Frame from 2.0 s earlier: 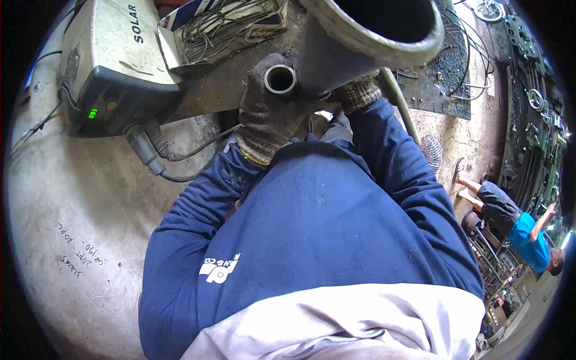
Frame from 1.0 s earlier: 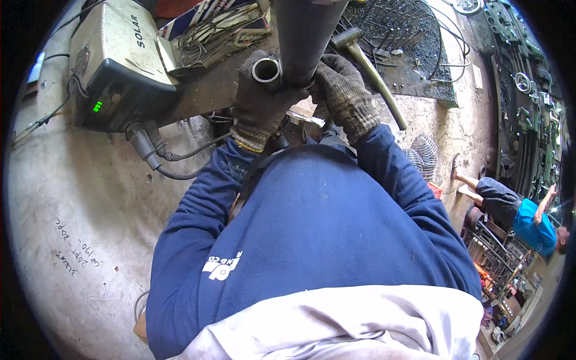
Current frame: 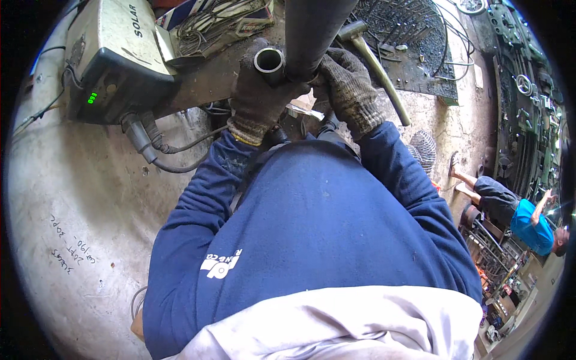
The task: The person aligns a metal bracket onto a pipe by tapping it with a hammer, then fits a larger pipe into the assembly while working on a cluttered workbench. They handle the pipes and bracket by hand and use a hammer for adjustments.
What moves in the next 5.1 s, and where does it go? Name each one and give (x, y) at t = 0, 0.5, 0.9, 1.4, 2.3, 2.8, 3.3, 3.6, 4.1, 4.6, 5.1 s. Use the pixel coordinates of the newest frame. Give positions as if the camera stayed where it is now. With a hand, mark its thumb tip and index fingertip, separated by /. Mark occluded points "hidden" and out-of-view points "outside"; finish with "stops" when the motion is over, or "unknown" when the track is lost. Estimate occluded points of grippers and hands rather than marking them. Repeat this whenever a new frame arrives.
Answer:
U-shaped wire bracket: (308, 80) (314, 79) (311, 83) (312, 78) (303, 89) (283, 93) (298, 93) (300, 94) (306, 84) stops
left hand: (309, 92)/(275, 55) (310, 85)/(276, 55) (312, 86)/(277, 60) (315, 84)/(278, 60) (307, 113)/(314, 98) (280, 108)/(286, 106) (286, 100)/(296, 98) (287, 92)/(296, 87) (296, 87)/(299, 75) (299, 84)/(298, 73) (301, 87)/(294, 76)
right hand: (321, 59)/(312, 58) (331, 40)/(326, 36) (305, 18)/(306, 8) (321, 30)/(322, 21) (321, 80)/(317, 78) (326, 83)/(326, 76) (319, 82)/(317, 81) (321, 72)/(317, 74) (320, 62)/(314, 60) stops

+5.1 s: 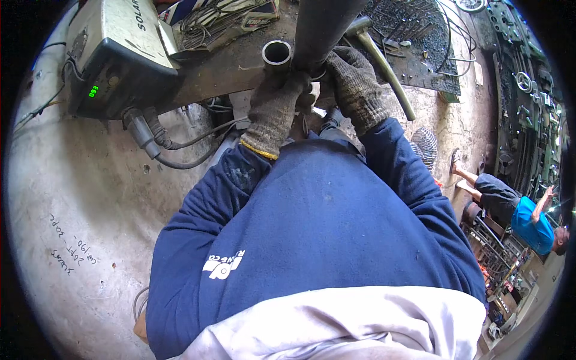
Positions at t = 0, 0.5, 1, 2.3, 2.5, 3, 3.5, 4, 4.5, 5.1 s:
metal hammer: (380, 59) (380, 59) (380, 59) (380, 59) (380, 59) (380, 57) (370, 102) (365, 100) (371, 97) (391, 60)
U-shaped wire bracket: (314, 77) (307, 79) (310, 79) (309, 77) (309, 77) (315, 70) (313, 69) stops
left hand: (307, 81)/(299, 71) (303, 81)/(286, 54) (306, 87)/(277, 46) (321, 86)/(277, 49) (315, 86)/(271, 49) (314, 80)/(288, 54) (308, 76)/(286, 54) (307, 73)/(282, 46) (309, 74)/(280, 49) (312, 80)/(284, 46)
right hand: (325, 55)/(320, 54) (323, 54)/(321, 55) (323, 54)/(319, 56) (304, 18)/(308, 4) (308, 12)/outside (372, 58)/(383, 54) (368, 84)/(357, 84) (362, 81)/(353, 84) (359, 79)/(347, 79) (379, 58)/(384, 38)

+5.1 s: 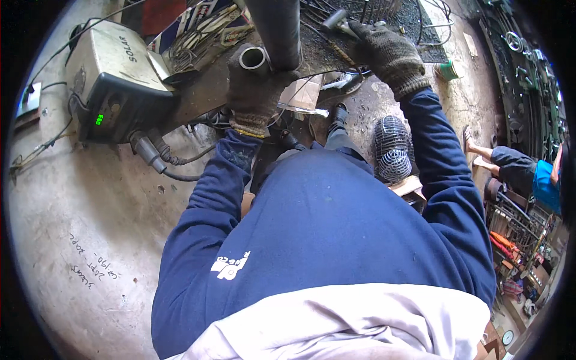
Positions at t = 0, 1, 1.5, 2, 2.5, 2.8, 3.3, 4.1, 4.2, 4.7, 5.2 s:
U-shaped wire bracket: (298, 66) (305, 106) (297, 110) (307, 110) (296, 87) (295, 80) (294, 73) (290, 73) (290, 74) (297, 72) (296, 70)
left hand: (296, 80)/(263, 53) (289, 101)/(303, 93) (291, 104)/(308, 94) (296, 108)/(290, 94) (286, 88)/(278, 70) (286, 85)/(277, 75) (287, 77)/(259, 55) (286, 75)/(263, 57) (285, 73)/(262, 57) (290, 76)/(274, 62) (288, 73)/(272, 58)
right hand: (356, 44)/(356, 24) (322, 74)/(311, 69) (354, 78)/(336, 75) (319, 87)/(317, 79) (304, 63)/(302, 61) (300, 57)/(298, 56) (300, 47)/(297, 46) (298, 59)/(293, 63) (297, 59)/(293, 61) (339, 41)/(344, 27) (364, 47)/(362, 41)

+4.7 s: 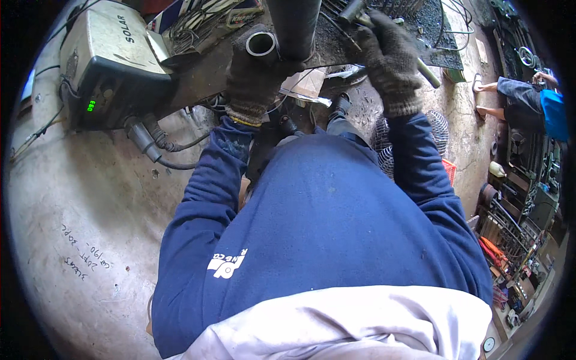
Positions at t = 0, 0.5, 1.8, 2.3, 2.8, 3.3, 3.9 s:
metal hammer: (383, 35) (384, 49) (351, 86) (363, 78) (375, 55) (384, 42) (384, 42)
U-shaped wire bracket: (306, 60) (305, 58) (304, 56) (303, 58) (301, 59) (303, 58) (302, 72)
left hand: (299, 64)/(282, 48) (296, 60)/(280, 43) (294, 63)/(279, 42) (295, 62)/(282, 42) (294, 62)/(278, 46) (293, 64)/(277, 42) (289, 79)/(300, 81)
right hand: (355, 33)/(361, 18) (381, 43)/(379, 35) (346, 58)/(338, 61) (365, 50)/(348, 61) (368, 45)/(366, 36) (327, 35)/(327, 28) (315, 53)/(309, 51)

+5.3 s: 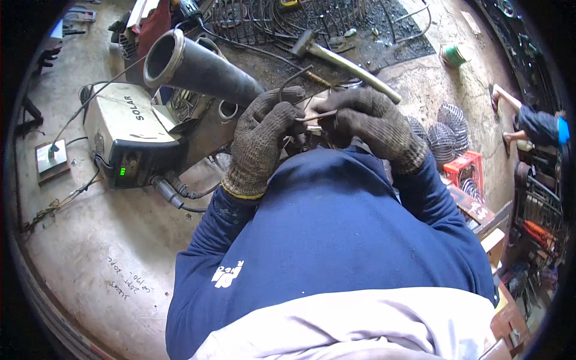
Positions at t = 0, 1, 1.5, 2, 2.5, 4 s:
U-shaped wire bracket: (288, 83) (349, 43) (286, 65) (160, 112) (159, 100) (279, 129)
left hand: (290, 107)/(298, 94) (352, 82)/(344, 67) (287, 115)/(286, 100) (179, 140)/(179, 127) (173, 132)/(175, 115) (271, 129)/(270, 122)
right hand: (340, 110)/(325, 103) (378, 61)/(358, 67) (386, 51)/(364, 62) (382, 57)/(370, 58) (385, 61)/(377, 59) (282, 115)/(291, 122)

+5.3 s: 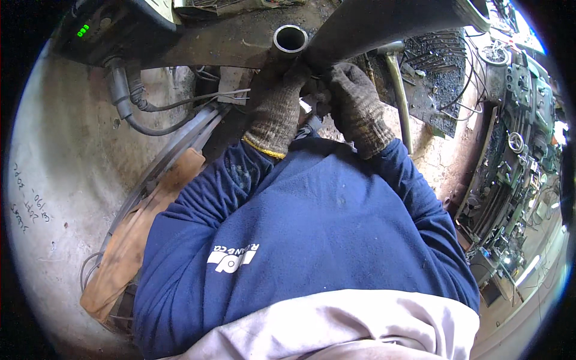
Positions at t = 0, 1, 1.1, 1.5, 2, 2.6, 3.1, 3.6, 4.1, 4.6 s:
U-shaped wire bracket: (314, 78) (322, 74) (326, 73) (323, 72) (323, 74) (323, 73) (325, 72) (325, 70) (325, 68) (311, 83)
left hand: (302, 71)/(309, 64) (314, 75)/(308, 62) (320, 81)/(304, 58) (316, 81)/(286, 32) (311, 79)/(294, 38) (312, 79)/(295, 38) (319, 79)/(294, 40) (320, 84)/(290, 39) (320, 77)/(288, 30) (303, 87)/(308, 89)
right hand: (332, 65)/(323, 67) (335, 53)/(329, 54) (334, 55)/(328, 55) (331, 69)/(326, 51) (336, 54)/(328, 51) (337, 54)/(330, 47) (340, 30)/(341, 13) (320, 7)/outside (348, 37)/(344, 31) (332, 76)/(324, 74)

